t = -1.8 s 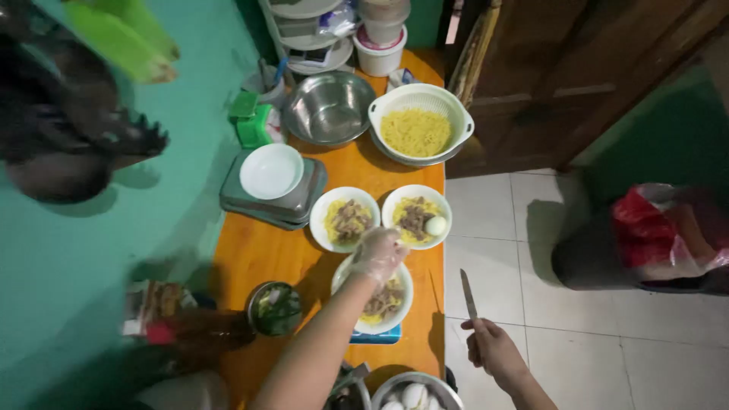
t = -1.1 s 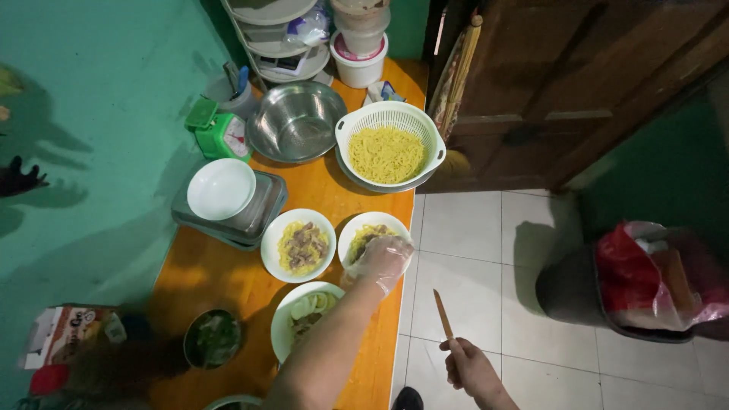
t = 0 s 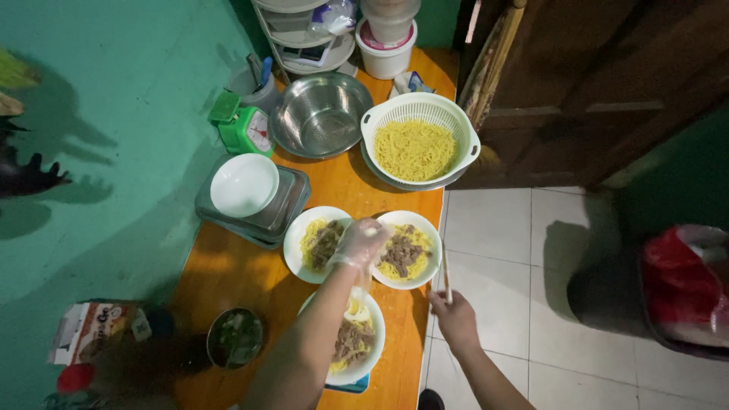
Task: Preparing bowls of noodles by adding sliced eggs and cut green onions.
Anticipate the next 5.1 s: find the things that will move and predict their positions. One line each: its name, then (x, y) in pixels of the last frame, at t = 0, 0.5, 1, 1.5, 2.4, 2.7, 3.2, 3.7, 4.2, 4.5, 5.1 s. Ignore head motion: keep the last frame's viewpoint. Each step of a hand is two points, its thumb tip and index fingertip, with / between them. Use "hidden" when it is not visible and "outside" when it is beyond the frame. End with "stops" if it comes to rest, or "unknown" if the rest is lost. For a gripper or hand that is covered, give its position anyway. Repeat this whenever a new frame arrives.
small kitchen knife: (447, 280) (446, 213) (447, 215) (446, 225) (435, 235) (435, 237) (437, 237) (438, 237) (437, 238) (437, 238) (442, 247)
left hand: (386, 236)/(383, 227) (360, 247)/(363, 249) (369, 235)/(369, 244) (375, 238)/(373, 245) (387, 234)/(385, 240) (386, 234)/(385, 239) (374, 235)/(374, 244) (377, 251)/(372, 258) (387, 256)/(381, 257) (385, 257)/(381, 257) (385, 245)/(383, 251)
right hand: (430, 293)/(436, 299) (435, 229)/(446, 224) (434, 234)/(437, 232) (438, 246)/(439, 247) (435, 252)/(434, 249) (434, 251)/(434, 249) (436, 250)/(435, 247) (436, 250)/(436, 247) (436, 250)/(435, 247) (436, 251)/(436, 247) (441, 258)/(444, 256)

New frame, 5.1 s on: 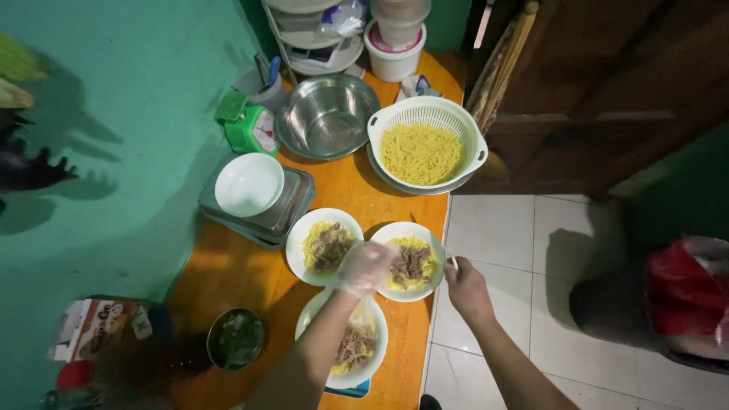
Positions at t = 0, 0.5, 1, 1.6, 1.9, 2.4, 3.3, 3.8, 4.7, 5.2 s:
small kitchen knife: (450, 255) (419, 324) (388, 377) (366, 393) (370, 388) (393, 393) (420, 366) (425, 377) (414, 383) (405, 377)
peeled boiled egg: hidden (370, 309) (323, 371) (302, 379) outside (348, 388) (392, 374) (386, 365) (367, 372) (368, 374)
left hand: (393, 250)/(391, 257) (346, 310)/(364, 289) (312, 385)/(330, 335) outside/(313, 346) outside/(310, 393) outside/(370, 373) (417, 400)/(409, 347) (402, 386)/(388, 328) (387, 399)/(374, 354) (383, 400)/(381, 355)
right hand: (449, 266)/(451, 264) (432, 350)/(414, 354) outside/(392, 406) outside outside outside (436, 395)/(433, 393) (444, 402)/outside outside/(433, 408) outside/(421, 405)

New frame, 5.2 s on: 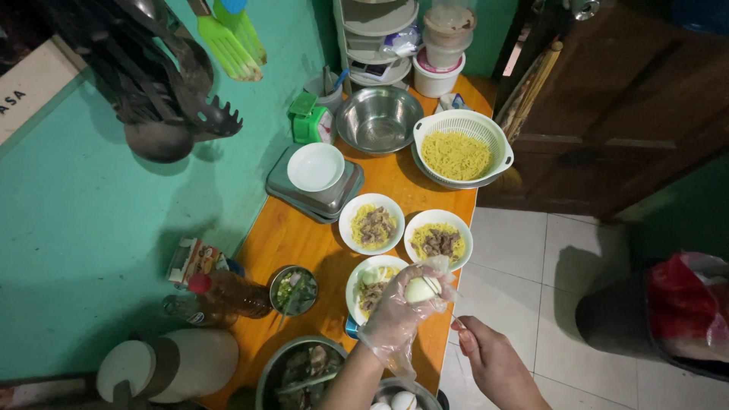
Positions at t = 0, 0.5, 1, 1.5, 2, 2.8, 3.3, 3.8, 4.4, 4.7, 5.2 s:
small kitchen knife: (445, 306) (444, 303) (444, 297) (445, 304) (443, 306) (447, 312) (444, 310) (444, 307) (438, 295) (433, 278) (428, 269)
peeled boiled egg: (423, 289) (422, 288) (425, 287) (420, 287) (416, 285) (409, 285) (415, 288) (419, 289) (416, 281) (413, 263) (413, 245)
left hand: (433, 309)/(434, 276) (439, 307)/(439, 271) (440, 304)/(434, 269) (432, 306)/(428, 264) (431, 298)/(422, 262) (421, 303)/(414, 266) (426, 308)/(423, 276) (433, 305)/(430, 277) (431, 298)/(431, 267) (435, 273)/(426, 243) (420, 255)/(418, 227)
right hand: (462, 329)/(456, 331) (456, 324)/(451, 326) (452, 317)/(453, 326) (461, 327)/(451, 335) (459, 323)/(448, 339) (463, 334)/(457, 334) (459, 331)/(455, 329) (454, 324)/(451, 324) (448, 313)/(443, 314) (441, 294)/(438, 295) (436, 277)/(425, 296)

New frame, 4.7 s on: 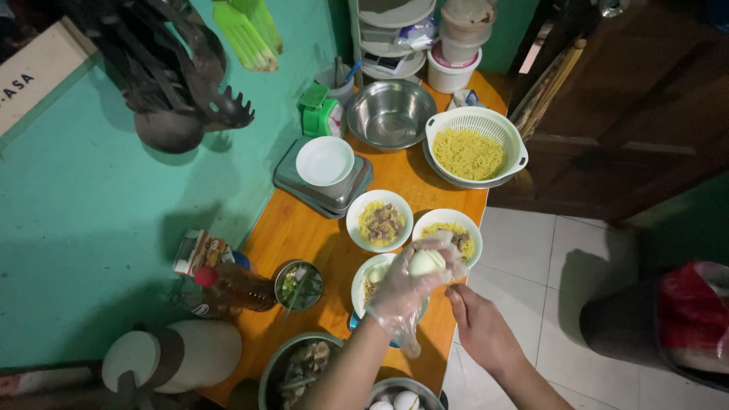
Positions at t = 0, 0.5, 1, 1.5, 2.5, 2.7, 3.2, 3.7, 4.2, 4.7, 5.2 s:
small kitchen knife: (444, 280) (439, 270) (453, 281) (458, 290) (459, 298) (454, 293) (439, 296) (448, 290) (449, 293) (451, 299) (437, 300)
peeled boiled egg: (426, 264) (427, 246) (429, 255) (426, 256) (436, 273) (435, 275) (427, 265) (424, 264) (422, 262) (432, 274) (426, 269)
left hand: (449, 276)/(441, 245) (434, 257)/(433, 228) (437, 269)/(436, 236) (428, 276)/(433, 237) (444, 289)/(452, 257) (445, 288)/(447, 263) (431, 279)/(429, 242) (425, 277)/(424, 242) (422, 277)/(424, 240) (436, 293)/(439, 259) (422, 279)/(429, 246)
right hand: (452, 297)/(448, 298) (447, 279)/(436, 297) (465, 295)/(450, 300) (472, 308)/(459, 313) (467, 312)/(453, 313) (461, 310)/(449, 312) (450, 303)/(433, 322) (462, 306)/(446, 313) (466, 316)/(451, 322) (461, 316)/(449, 316) (449, 310)/(432, 329)

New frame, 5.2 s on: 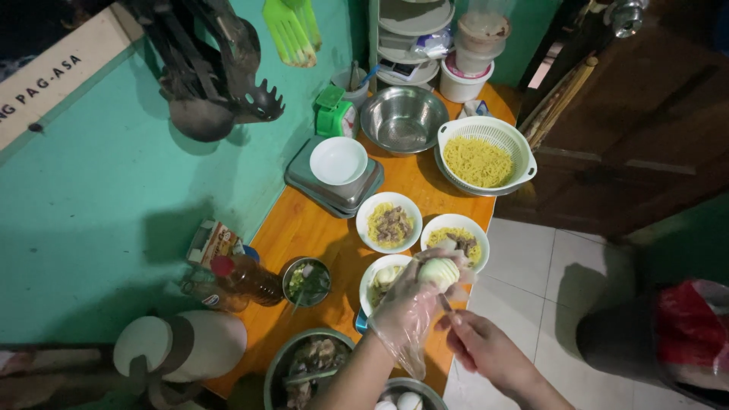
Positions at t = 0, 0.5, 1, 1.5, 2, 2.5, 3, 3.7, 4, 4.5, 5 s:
small kitchen knife: (445, 305) (451, 303) (451, 301) (449, 302) (450, 307) (432, 304) (401, 300) (486, 303) (495, 278) (488, 272) (489, 272)
peeled boiled egg: (439, 273) (441, 275) (437, 274) (429, 265) (438, 275) (418, 270) (387, 270) (413, 258) (440, 225) (463, 215) (483, 226)
left hand: (434, 283)/(443, 250) (436, 287)/(441, 251) (429, 287)/(437, 251) (420, 275)/(429, 241) (428, 287)/(441, 249) (407, 277)/(418, 246) (377, 269)/(386, 249) (414, 251)/(415, 245) (453, 230)/(447, 220) (475, 222)/(470, 213) (484, 234)/(487, 220)
right hand: (457, 315)/(439, 333) (465, 320)/(447, 329) (466, 322)/(452, 329) (469, 334)/(455, 338) (462, 328)/(454, 326) (438, 318)/(437, 340) (410, 320)/(413, 341) (487, 325)/(475, 332) (499, 286)/(499, 291) (502, 289)/(505, 297) (503, 288)/(503, 296)

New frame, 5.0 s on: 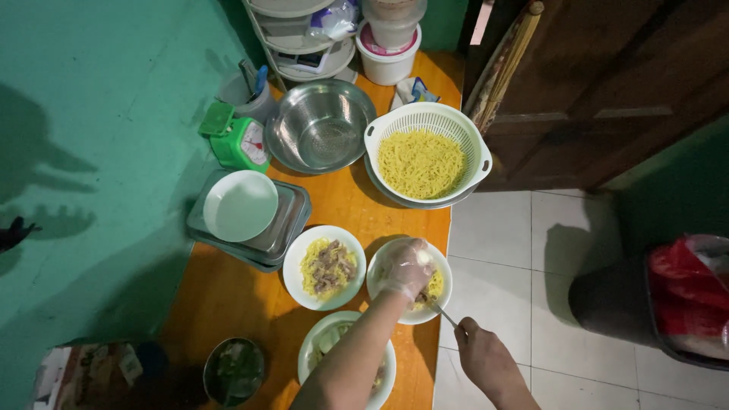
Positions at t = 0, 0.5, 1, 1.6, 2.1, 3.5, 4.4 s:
left hand: (425, 269)/(426, 248) (424, 266)/(413, 242) (415, 267)/(406, 243) (407, 268)/(406, 238) (417, 269)/(408, 254) (392, 269)/(398, 251) (385, 263)/(388, 260)

